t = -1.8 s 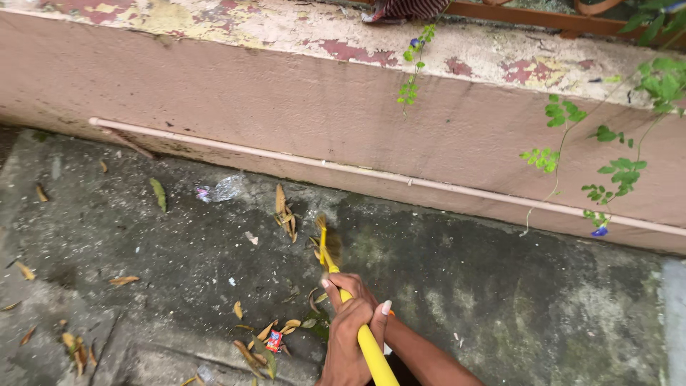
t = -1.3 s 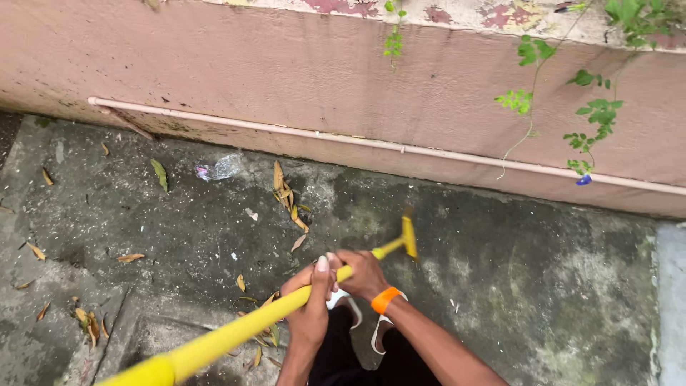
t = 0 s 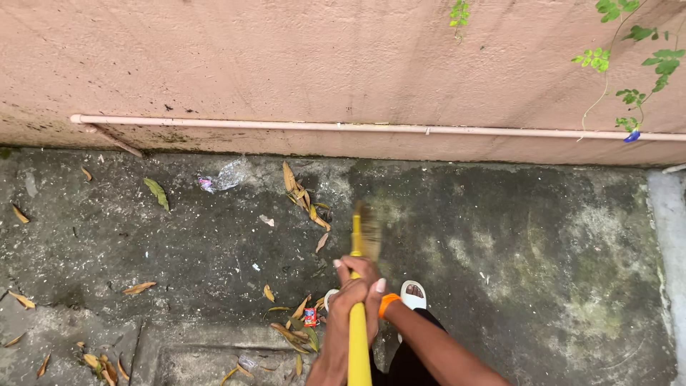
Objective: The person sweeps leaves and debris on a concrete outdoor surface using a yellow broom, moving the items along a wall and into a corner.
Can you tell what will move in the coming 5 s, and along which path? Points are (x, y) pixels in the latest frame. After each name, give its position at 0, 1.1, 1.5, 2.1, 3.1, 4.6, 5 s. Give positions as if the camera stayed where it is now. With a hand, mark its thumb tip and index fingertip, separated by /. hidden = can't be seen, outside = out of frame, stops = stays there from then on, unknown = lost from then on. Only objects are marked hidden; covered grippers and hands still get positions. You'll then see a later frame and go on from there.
yellow broom: (357, 306) (327, 298) (271, 301) (355, 272) (380, 230) (243, 191) (280, 199)
left hand: (376, 282)/(365, 302) (340, 274)/(325, 296) (282, 268)/(287, 287) (370, 247)/(360, 268) (398, 197)/(396, 217) (252, 149)/(264, 176) (284, 163)/(286, 181)
right hand: (339, 267)/(346, 263) (305, 264)/(322, 270) (272, 262)/(293, 266) (347, 242)/(363, 249) (365, 203)/(381, 207) (276, 187)/(291, 187) (282, 181)/(294, 183)

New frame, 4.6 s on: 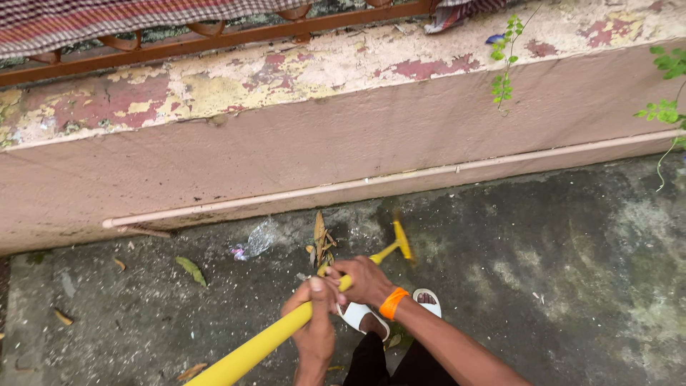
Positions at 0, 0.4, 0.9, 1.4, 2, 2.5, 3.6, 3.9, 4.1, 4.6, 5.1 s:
yellow broom: (308, 310) (341, 302) (297, 316) (353, 192) (348, 208) (331, 256) (337, 254) (365, 241) (361, 249) (319, 255) (259, 262)
left hand: (321, 281)/(336, 303) (350, 281)/(353, 295) (300, 287)/(321, 303) (363, 196)/(361, 198) (380, 191)/(379, 221) (357, 216)/(354, 244) (359, 208)/(366, 229) (385, 201)/(388, 220) (382, 213)/(378, 230) (331, 216)/(343, 239) (267, 225)/(283, 240)
right hand: (331, 285)/(345, 281) (330, 270)/(342, 269) (316, 290)/(330, 290) (346, 212)/(346, 199) (365, 213)/(370, 209) (332, 245)/(335, 241) (340, 240)/(352, 233) (355, 223)/(364, 225) (340, 226)/(352, 235) (337, 229)/(350, 232) (282, 247)/(295, 241)

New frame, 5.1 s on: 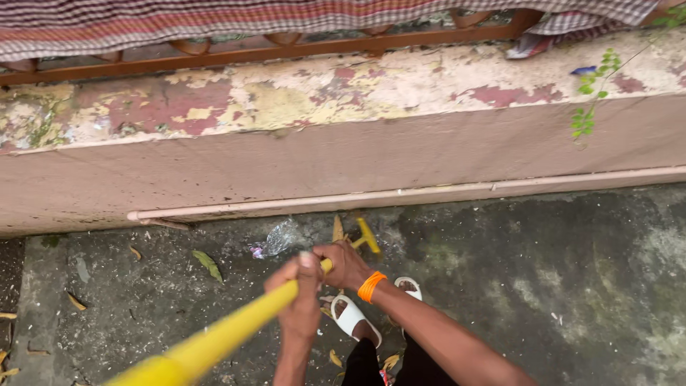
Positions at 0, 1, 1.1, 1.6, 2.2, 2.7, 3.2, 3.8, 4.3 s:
yellow broom: (292, 289) (268, 312) (275, 306) (284, 319) (321, 299) (245, 306) (303, 297) (257, 293) (247, 309)
cluster of dry brown leaves: (338, 229) (338, 229) (338, 229) (273, 251) (257, 255) stops
left hand: (310, 256)/(323, 271) (282, 286)/(286, 309) (286, 280)/(295, 302) (307, 299)/(290, 321) (332, 281)/(323, 303) (259, 277)/(262, 299) (304, 272)/(306, 292) (211, 297)/(231, 312) (243, 281)/(253, 293)
right hand: (310, 269)/(324, 262) (291, 275)/(309, 276) (303, 273)/(320, 274) (273, 286)/(287, 283) (324, 262)/(339, 267) (265, 279)/(280, 274) (301, 272)/(311, 268) (250, 290)/(269, 291) (247, 287)/(258, 279)

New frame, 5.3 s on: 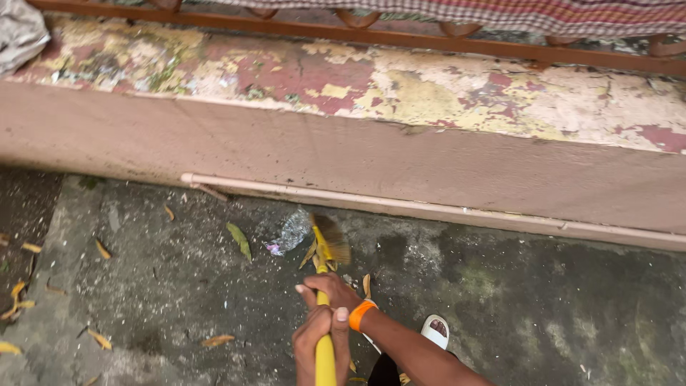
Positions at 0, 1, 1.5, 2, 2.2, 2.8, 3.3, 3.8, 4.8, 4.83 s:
yellow broom: (324, 300) (370, 318) (306, 349) (377, 307) (378, 312) (364, 337) (299, 356) (349, 356) (332, 375) (324, 382)
cluster of dry brown leaves: (312, 253) (305, 261) (305, 261) (305, 261) (305, 261) (305, 261) (305, 261) (305, 261) (299, 288) (296, 289)
left hand: (341, 309)/(334, 328) (395, 301)/(385, 322) (326, 324)/(333, 331) (405, 282)/(398, 309) (417, 291)/(408, 320) (396, 317)/(392, 340) (326, 347)/(336, 358) (373, 356)/(365, 372) (353, 365)/outside (344, 375)/outside
right hand: (301, 291)/(321, 294) (353, 281)/(368, 294) (310, 303)/(328, 306) (369, 278)/(355, 275) (362, 292)/(353, 285) (360, 301)/(366, 305) (312, 329)/(322, 315) (330, 308)/(336, 314) (306, 326)/(315, 325) (299, 330)/(311, 329)

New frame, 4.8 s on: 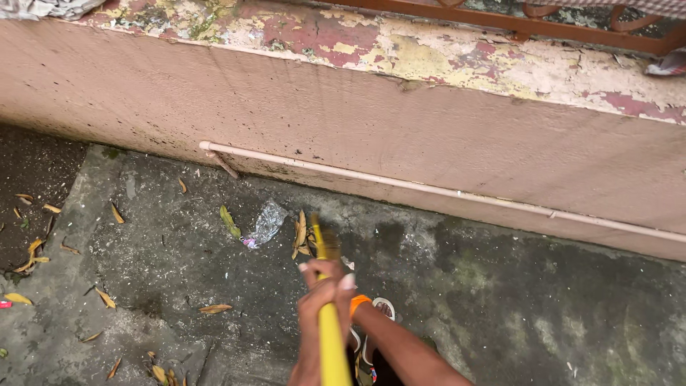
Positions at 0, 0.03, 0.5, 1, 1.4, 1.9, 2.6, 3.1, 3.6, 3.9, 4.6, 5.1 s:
yellow broom: (327, 306) (319, 309) (288, 316) (235, 322) (227, 318) (219, 308) (260, 348) (212, 337) (247, 345) (234, 335) (290, 254) (273, 255)
cluster of dry brown leaves: (303, 238) (301, 237) (284, 238) (257, 238) (261, 242) (264, 235) (270, 239) stops
left hand: (346, 280)/(340, 300) (338, 284)/(337, 301) (300, 287)/(311, 300) (246, 296)/(238, 315) (235, 296)/(245, 313) (207, 316)/(207, 327) (267, 327)/(255, 347) (211, 323)/(206, 345) (254, 322)/(257, 341) (243, 310)/(238, 325) (300, 232)/(303, 246) (297, 232)/(289, 254)
right hand: (307, 271)/(315, 273) (301, 274)/(311, 276) (305, 280)/(320, 277) (239, 282)/(260, 287) (264, 274)/(279, 283) (213, 296)/(233, 303) (272, 307)/(287, 314) (215, 297)/(238, 307) (271, 296)/(288, 306) (239, 298)/(256, 302) (317, 233)/(325, 238) (276, 220)/(289, 232)

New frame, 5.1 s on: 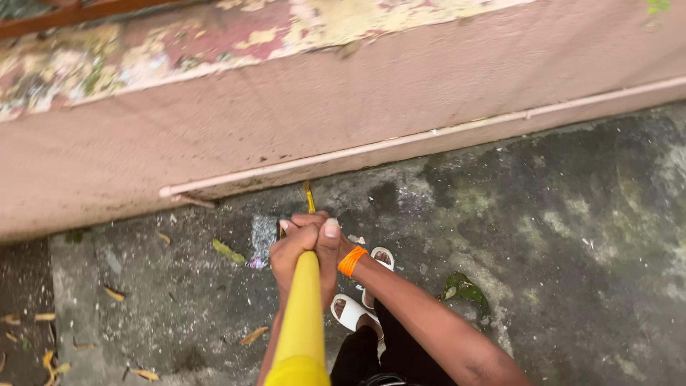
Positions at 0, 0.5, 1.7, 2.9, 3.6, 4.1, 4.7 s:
yellow broom: (308, 258) (394, 245) (459, 253) (532, 275) (509, 273) (642, 320) (546, 261)
small red wrapper: hidden hidden (524, 379) (524, 379) outside (525, 380) (525, 380)
cluster of yellow and green leaves: hidden hidden outside outside outside (562, 381) (562, 381)
left hand: (333, 222)/(332, 247) (442, 231)/(420, 239) (531, 289)/(499, 280) (603, 336)/(577, 304) (555, 325)/(531, 307) outside (598, 306)/(566, 284)
right hand: (289, 226)/(307, 232) (389, 209)/(395, 221) (468, 262)/(456, 276) (540, 291)/(522, 300) (502, 292)/(489, 298) (599, 318)/(592, 318) (496, 268)/(495, 273)

